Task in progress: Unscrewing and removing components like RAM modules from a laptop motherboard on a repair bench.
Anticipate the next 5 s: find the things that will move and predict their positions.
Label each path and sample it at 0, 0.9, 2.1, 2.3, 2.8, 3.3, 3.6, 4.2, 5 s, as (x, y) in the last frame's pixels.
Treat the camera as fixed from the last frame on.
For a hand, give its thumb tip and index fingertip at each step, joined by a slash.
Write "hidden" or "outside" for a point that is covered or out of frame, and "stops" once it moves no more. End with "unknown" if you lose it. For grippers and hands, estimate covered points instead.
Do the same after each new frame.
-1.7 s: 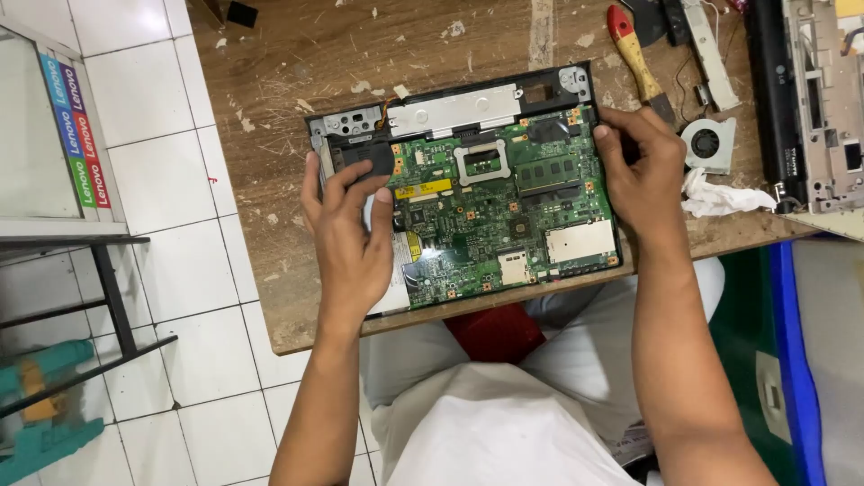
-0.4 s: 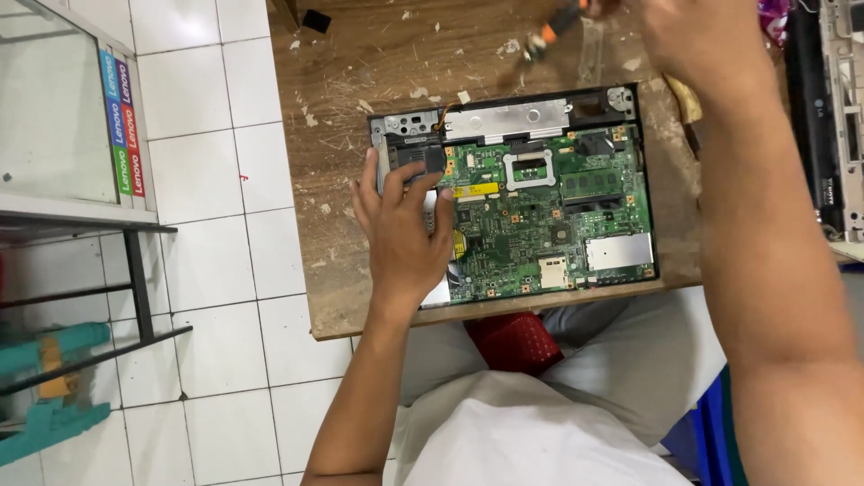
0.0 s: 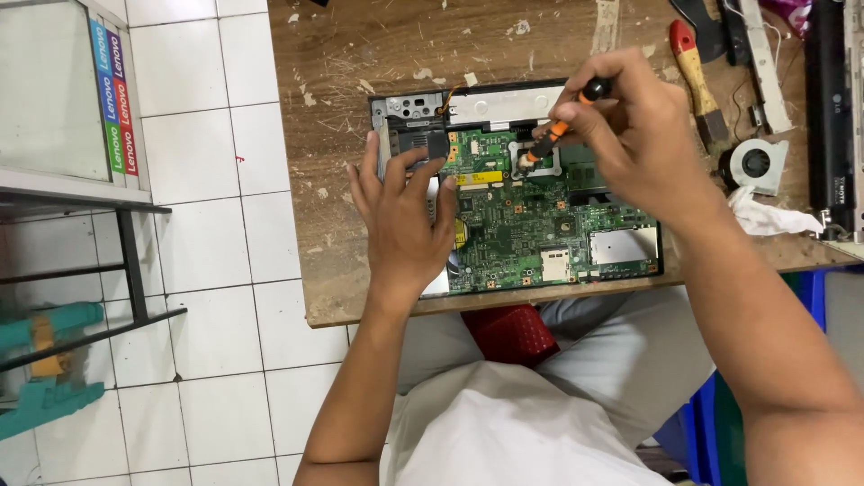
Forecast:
orange and black screwdriver: (558, 128) (527, 146) (511, 164) (516, 161) (529, 154) (525, 151) hidden hidden (530, 160)
left hand: (450, 181)/(446, 165) (451, 182)/(446, 163) (503, 183)/(504, 130) (501, 165)/(511, 168) (531, 167)/(540, 153) (526, 166)/(543, 139) (549, 180)/(520, 168) (537, 188)/(547, 144) (541, 191)/(531, 132)
right hand: (559, 108)/(576, 89) (514, 148)/(526, 126) (501, 147)/(544, 139) (554, 159)/(537, 162) (569, 148)/(540, 140) (553, 142)/(532, 132) (529, 156)/(573, 135) (561, 159)/(544, 148) (558, 157)/(543, 143)

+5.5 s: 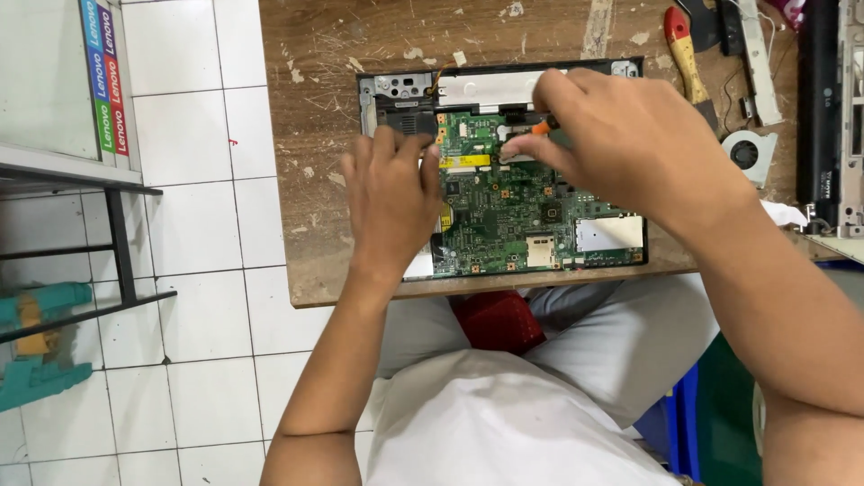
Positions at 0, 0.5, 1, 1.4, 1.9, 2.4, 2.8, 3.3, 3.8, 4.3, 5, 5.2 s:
orange and black screwdriver: (539, 130) (537, 133) (575, 127) (692, 140) (675, 187) (673, 192) (666, 193) (664, 191) (662, 192) (661, 193) (680, 194) (704, 192)
left hand: (433, 150)/(425, 140) (427, 147)/(427, 153) (420, 142)/(423, 157) (417, 143)/(419, 162) (431, 145)/(421, 159) (434, 145)/(426, 155) (431, 140)/(419, 157) (429, 139)/(417, 159) (431, 144)/(421, 155) stops
right hand: (511, 149)/(567, 113) (532, 141)/(564, 123) (575, 128)/(596, 112) (700, 137)/(718, 141) (690, 186)/(691, 192) (688, 189)/(690, 194) (682, 188)/(683, 190) (679, 187)/(683, 192) (677, 186)/(683, 192) (674, 188)/(683, 194) (700, 193)/(702, 200) (727, 193)/(727, 205)

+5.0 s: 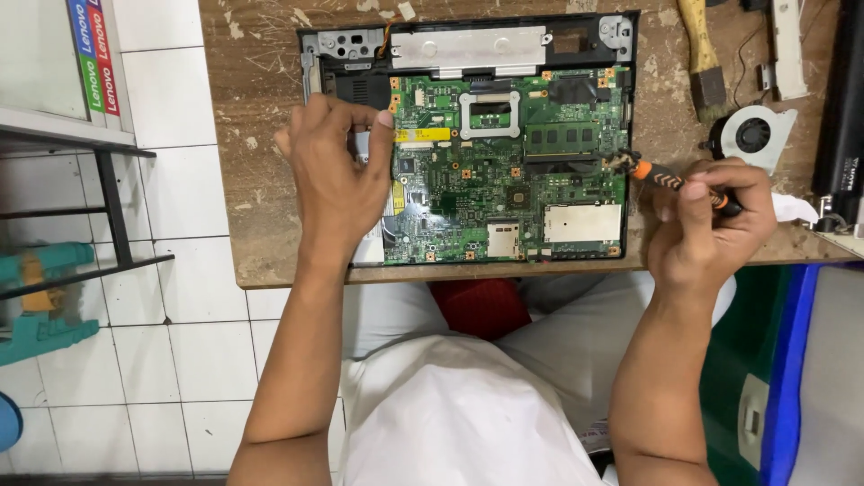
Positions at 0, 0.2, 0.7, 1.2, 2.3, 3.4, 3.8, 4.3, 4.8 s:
orange and black screwdriver: (672, 182) (700, 181) (708, 181) (723, 174) (726, 168) (634, 205) (629, 205) (622, 203) (682, 194)
left hand: (386, 113)/(381, 126) (392, 114)/(385, 126) (384, 109)/(378, 125) (388, 109)/(381, 125) (389, 112)/(380, 124) (550, 214)/(544, 201) (544, 211)/(536, 212) (557, 202)/(549, 193) (535, 163)/(537, 118)
right hand: (694, 183)/(699, 189) (726, 184)/(727, 197) (738, 180)/(733, 200) (751, 174)/(749, 188) (747, 167)/(748, 183) (659, 194)/(661, 196) (652, 193)/(656, 197) (642, 193)/(650, 197) (710, 185)/(709, 200)

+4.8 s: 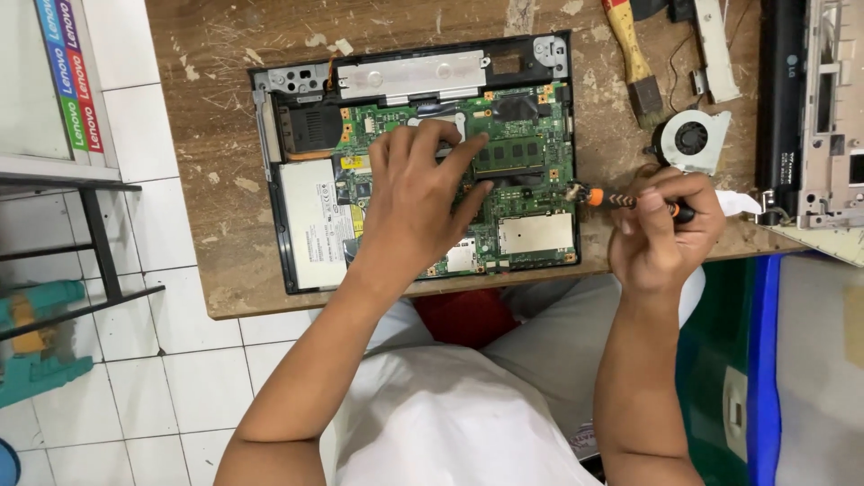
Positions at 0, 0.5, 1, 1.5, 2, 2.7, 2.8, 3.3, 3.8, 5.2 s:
orange and black screwdriver: (626, 201) (651, 190) stops
black tape patch: (517, 107) (517, 107) hidden hidden hidden hidden hidden hidden hidden (534, 114)
left hand: (485, 181)/(481, 138) (484, 132)/(519, 98) (495, 96)/(527, 103) (494, 82)/(519, 92) (532, 71)/(538, 72) (525, 89)/(551, 80) (537, 108)/(546, 100) (544, 83)/(529, 104) (483, 98)/(524, 105) (524, 97)/(525, 110)
right hand: (649, 191)/(652, 205) (677, 185)/(681, 204) stops

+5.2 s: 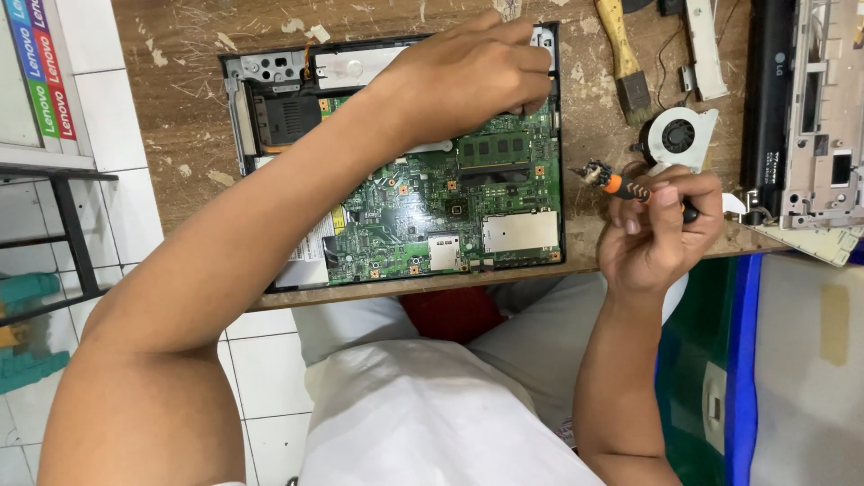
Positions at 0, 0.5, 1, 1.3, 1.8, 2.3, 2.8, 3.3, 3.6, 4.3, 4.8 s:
orange and black screwdriver: (636, 192) (636, 191) (638, 189) (637, 187) (637, 186) (639, 187) (639, 186) (648, 184) (653, 180) (658, 173) (650, 173)
black tape patch: (520, 111) (488, 102) (472, 101) (470, 100) (503, 106) (518, 100) (508, 100) (498, 100) stops
left hand: (511, 93)/(511, 106) (490, 80)/(497, 89) (448, 80)/(462, 85) (447, 85)/(458, 88) (515, 88)/(517, 93) (529, 77)/(529, 76) (466, 146)/(518, 114) (276, 186)/(281, 157) (318, 226)/(299, 180) (294, 215)/(303, 145) (315, 202)/(294, 135)
right hand: (665, 186)/(665, 206) (663, 184)/(666, 203) (663, 181)/(665, 201) (665, 181)/(666, 202) (664, 182)/(665, 204) (665, 183)/(668, 202) (667, 183)/(669, 201) (672, 178)/(676, 196) (674, 178)/(675, 190) (679, 177)/(673, 174) (668, 170)/(674, 190)

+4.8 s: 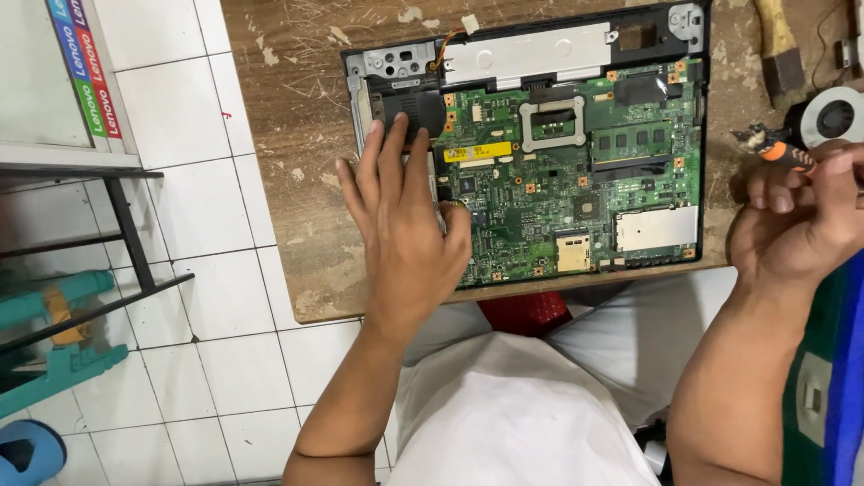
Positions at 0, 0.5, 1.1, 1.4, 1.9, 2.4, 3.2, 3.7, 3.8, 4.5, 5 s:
orange and black screwdriver: (799, 159) (798, 158) (799, 160) (799, 161) (799, 160) (798, 160) (799, 161) (799, 215) (808, 238) (673, 276) (668, 280)
left hand: (444, 205)/(426, 135) (443, 207)/(441, 141) (430, 213)/(440, 140) (444, 213)/(440, 138) (464, 187)/(440, 137) (464, 190)/(440, 135) (466, 191)/(439, 138) (461, 187)/(442, 137) (458, 189)/(442, 137) (465, 188)/(443, 139) (467, 187)/(442, 138)
right hand: (827, 157)/(828, 178) (835, 158)/(817, 172) (832, 161)/(820, 165) (831, 159)/(828, 172) (833, 159)/(821, 160) (832, 160)/(820, 160) (832, 156)/(832, 178) (814, 214)/outside (822, 242)/outside (672, 279)/(694, 271) (639, 291)/(705, 290)

